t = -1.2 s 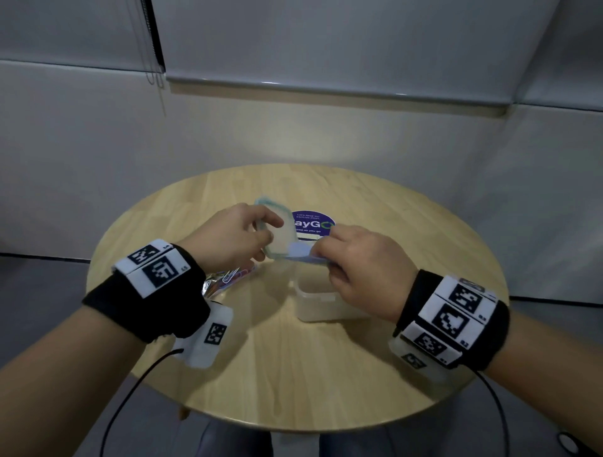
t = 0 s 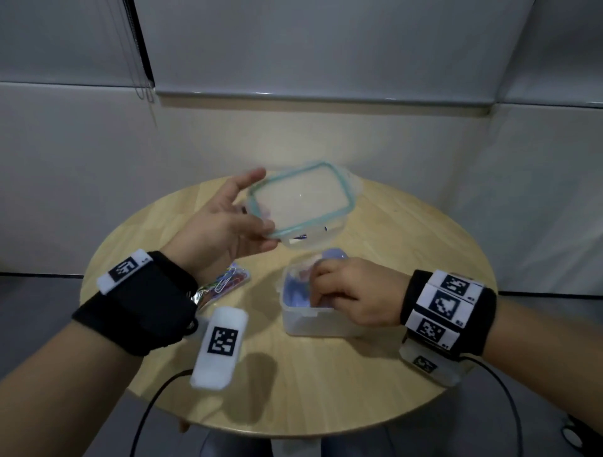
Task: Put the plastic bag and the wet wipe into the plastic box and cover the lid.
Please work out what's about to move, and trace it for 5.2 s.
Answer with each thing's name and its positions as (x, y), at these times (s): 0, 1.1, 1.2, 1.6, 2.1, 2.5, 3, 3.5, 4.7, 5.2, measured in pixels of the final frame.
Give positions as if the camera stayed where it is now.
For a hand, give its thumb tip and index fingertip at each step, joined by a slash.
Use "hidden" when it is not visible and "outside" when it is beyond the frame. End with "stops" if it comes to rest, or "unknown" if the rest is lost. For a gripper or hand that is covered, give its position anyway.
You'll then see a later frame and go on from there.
clear lid with teal seal: (301, 200) (291, 243) (291, 245) (300, 250) (300, 250) (300, 250) (300, 250) (296, 250) (329, 259) (320, 255)
clear plastic box: (318, 309) (318, 309) (318, 309) (318, 309) (324, 315) (332, 313) (347, 312) (321, 318) (318, 317) (314, 315)
folded pale blue plastic bag: (301, 291) (325, 296) (325, 296) (325, 296) (325, 296) hidden hidden hidden hidden hidden
blue cartoon wet wipe packet: (333, 254) (323, 257) (322, 254) (315, 244) (329, 276) (337, 283) (347, 297) (317, 300) (314, 297) (312, 295)
left hand: (270, 227)/(270, 174) (281, 256)/(269, 257) (283, 256)/(264, 262) (264, 233)/(281, 228) (316, 286)/(315, 292) (325, 289)/(323, 296) (333, 326)/(324, 320) (312, 327)/(293, 337) (302, 317)/(290, 331) (300, 314)/(303, 315)
right hand: (327, 300)/(316, 307) (331, 247)/(335, 255) (336, 254)/(341, 254) (342, 227)/(335, 227) (338, 308)/(333, 284) (350, 294)/(349, 289) (350, 296)/(336, 298) (327, 272)/(300, 239) (348, 286)/(348, 266) (317, 270)/(321, 236)

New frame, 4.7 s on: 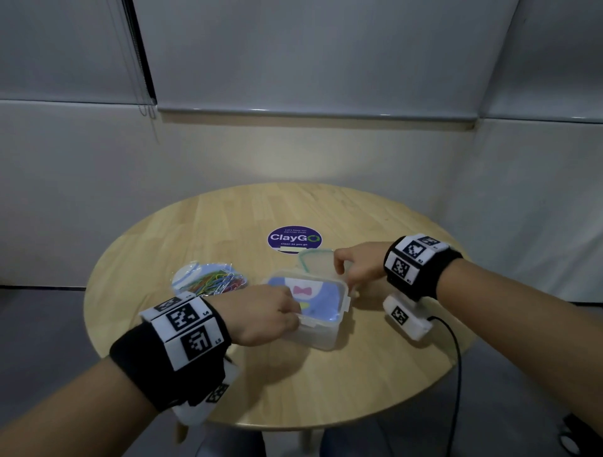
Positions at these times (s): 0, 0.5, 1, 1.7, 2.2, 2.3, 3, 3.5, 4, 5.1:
clear lid with teal seal: (322, 263) (314, 260) (300, 276) (290, 275) (291, 278) (290, 279) (298, 284) (318, 285) (310, 286) (317, 278)
clear plastic box: (310, 315) (307, 313) (304, 319) (279, 309) (279, 309) (279, 309) (279, 309) (314, 310) (312, 310) (317, 304)
blue cartoon wet wipe packet: (307, 297) (305, 295) (291, 290) (270, 291) (270, 291) (270, 291) hidden hidden hidden hidden
left hand: (297, 317)/(286, 332) (295, 315)/(298, 317) (289, 312)/(310, 312) (279, 299)/(268, 249) (261, 276)/(259, 259) (257, 271)/(259, 263) (279, 276)/(276, 267) (291, 287)/(286, 282) (295, 291)/(295, 286) (284, 285)/(291, 271)
right hand: (341, 290)/(341, 272) (312, 276)/(315, 244) (314, 309)/(284, 243) (304, 311)/(284, 249) (306, 319)/(281, 252) (306, 320)/(282, 255) (315, 323)/(281, 255) (335, 327)/(321, 260) (326, 330)/(315, 275) (357, 279)/(355, 231)

